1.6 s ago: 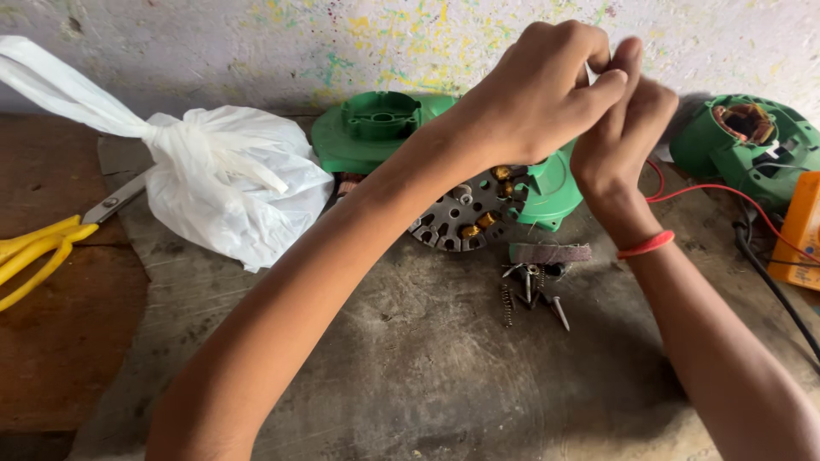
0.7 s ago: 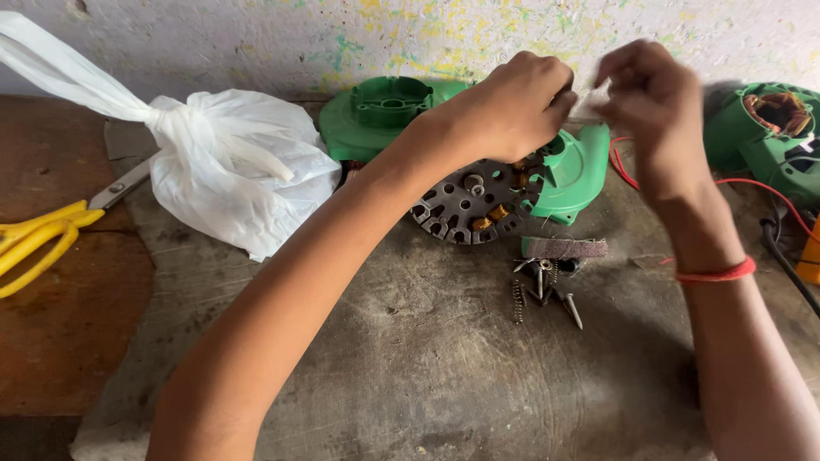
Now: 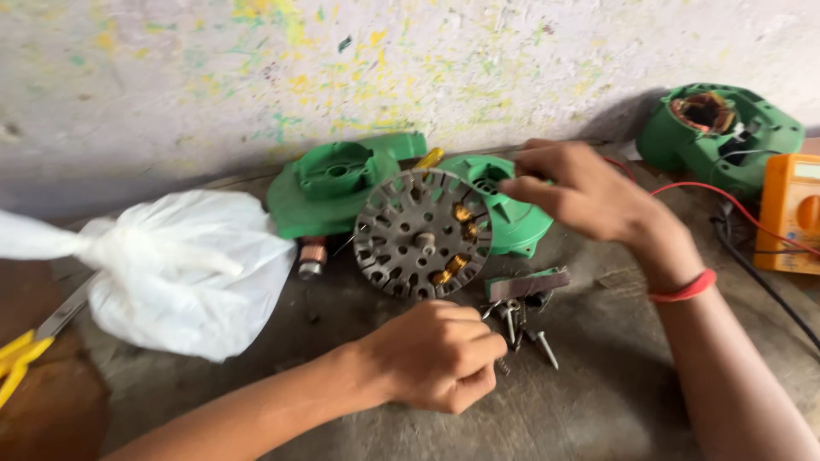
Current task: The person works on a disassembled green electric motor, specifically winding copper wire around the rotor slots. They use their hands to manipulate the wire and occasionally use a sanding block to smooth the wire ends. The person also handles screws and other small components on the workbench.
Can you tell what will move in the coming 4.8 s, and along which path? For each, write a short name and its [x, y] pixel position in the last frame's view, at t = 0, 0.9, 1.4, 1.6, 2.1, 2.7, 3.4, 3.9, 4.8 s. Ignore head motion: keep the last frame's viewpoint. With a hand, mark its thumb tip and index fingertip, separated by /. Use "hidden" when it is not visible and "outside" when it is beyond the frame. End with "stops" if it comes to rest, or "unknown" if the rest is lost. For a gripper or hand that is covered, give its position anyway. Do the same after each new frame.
thin copper wire: [502, 190] [494, 181] [492, 178] [515, 179] [498, 214] [497, 190] [518, 172] [498, 209] [497, 195]
left hand: [485, 369]/[472, 367] [474, 348]/[456, 351] stops
right hand: [517, 183]/[539, 196] [534, 131]/[556, 164] [562, 120]/[556, 139] [530, 156]/[557, 148] [506, 212]/[511, 217] [502, 176]/[501, 190] [545, 136]/[551, 126] [505, 204]/[516, 212] [534, 144]/[527, 165]

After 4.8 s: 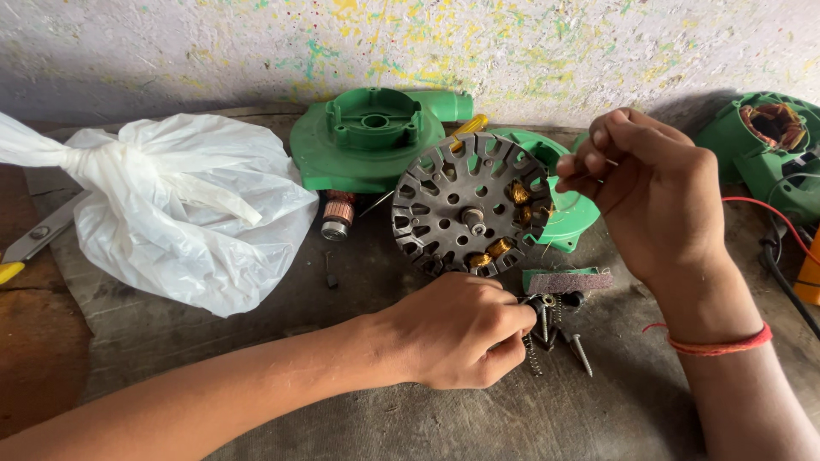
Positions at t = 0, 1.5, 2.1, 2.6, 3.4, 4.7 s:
thin copper wire: [564, 177] [592, 132] [552, 176] [552, 157] [527, 142] [600, 137]
left hand: [514, 342]/[490, 344] [511, 338]/[490, 343] [516, 335]/[494, 340] [515, 331]/[491, 339] [517, 335]/[496, 340] [567, 308]/[584, 301]
right hand: [622, 121]/[610, 145] [618, 122]/[608, 117] [567, 172]/[568, 141] [567, 144]/[566, 146] [520, 128]/[570, 145] [642, 111]/[654, 106]

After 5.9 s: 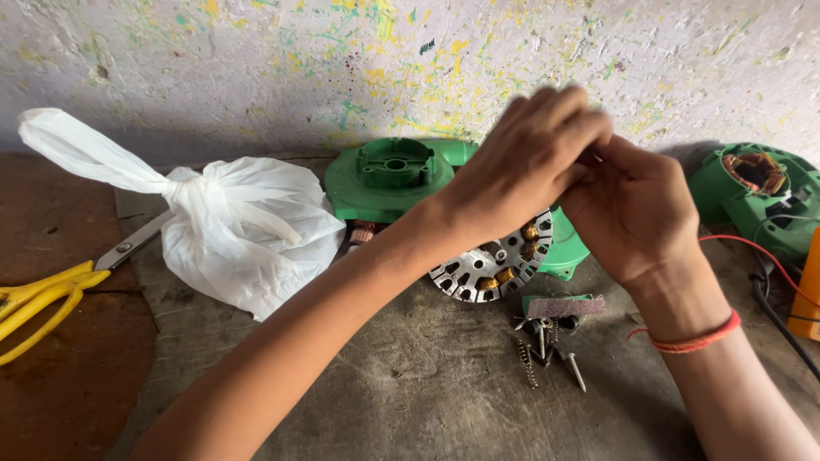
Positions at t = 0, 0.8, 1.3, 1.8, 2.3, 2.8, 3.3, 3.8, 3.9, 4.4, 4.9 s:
thin copper wire: [592, 149] [604, 135] [614, 119] [612, 139] [644, 126] [578, 146] [552, 219] [552, 188] [544, 189] [541, 188] [545, 182]
left hand: [578, 163]/[597, 136] [596, 122]/[576, 116] [574, 120]/[575, 115] [559, 118]/[573, 112] [611, 205]/[619, 207] [503, 384]/[496, 382] [505, 385]/[494, 384] stops
right hand: [608, 130]/[575, 122] [598, 126]/[585, 123] [628, 116]/[633, 141] [624, 132]/[620, 159] [643, 109]/[644, 126] [602, 135]/[576, 137] [557, 217]/[564, 214] [565, 185]/[571, 206] [550, 193]/[561, 200] [546, 187]/[556, 200] [563, 157]/[554, 172]

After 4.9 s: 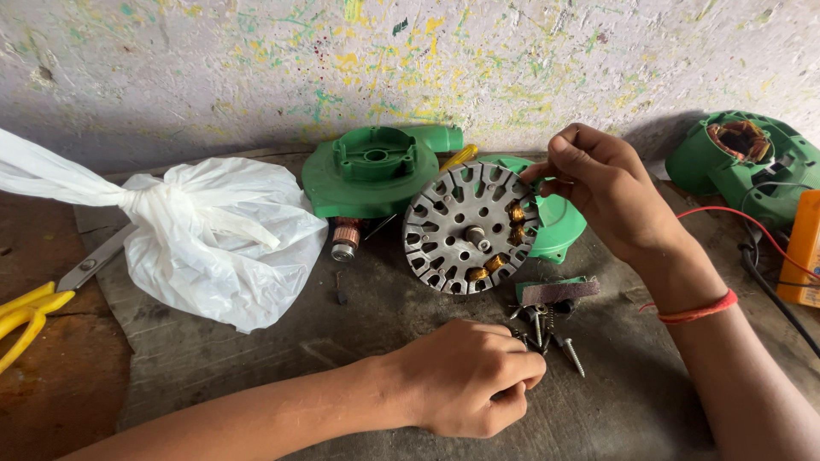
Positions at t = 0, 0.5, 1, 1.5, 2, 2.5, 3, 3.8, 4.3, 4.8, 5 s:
thin copper wire: [541, 169] [548, 179] [529, 198] [534, 209] [540, 221] [543, 220] [564, 169] [549, 207] [552, 170] [567, 190] [563, 176]
right hand: [559, 141]/[550, 158] [573, 152]/[577, 164] [535, 197]/[538, 194] [552, 210]/[536, 220] [549, 227]/[535, 221] [549, 223]/[554, 229] [588, 145]/[576, 162] [547, 210]/[565, 207] [556, 169]/[560, 166] [602, 185]/[578, 192] [586, 166]/[572, 186]

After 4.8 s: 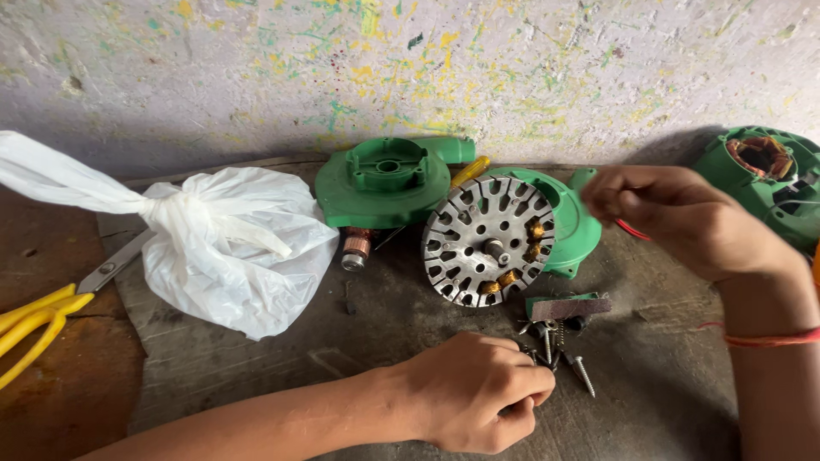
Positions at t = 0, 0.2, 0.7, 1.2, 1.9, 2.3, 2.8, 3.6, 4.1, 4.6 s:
thin copper wire: [582, 202] [578, 189] [556, 202] [562, 204] [566, 192] [556, 231] [565, 188] [568, 198] [563, 207] [547, 217]
right hand: [618, 198]/[593, 205] [602, 179]/[587, 199] [562, 202]/[560, 213] [568, 202]/[578, 203] [579, 176]/[577, 188] [562, 235]/[548, 225] [577, 181]/[572, 178] [601, 180]/[603, 179] [614, 183]/[610, 179] [550, 225]/[540, 208]

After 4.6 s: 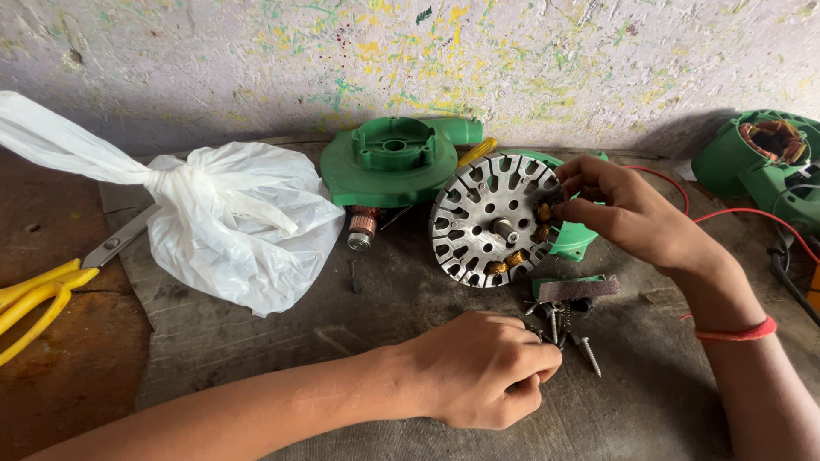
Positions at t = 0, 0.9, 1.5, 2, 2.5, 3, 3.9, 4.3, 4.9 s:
thin copper wire: [556, 202] [565, 173] [572, 185] [565, 203] [588, 186] [581, 188] [585, 188] [571, 174] [594, 179]
right hand: [559, 210]/[549, 193] [594, 156]/[582, 161] [627, 162]/[614, 170] [588, 199]/[567, 200] [633, 170]/[621, 189] [645, 183]/[645, 198] [595, 181]/[604, 187] [584, 171]/[619, 197] [624, 125]/[635, 172]

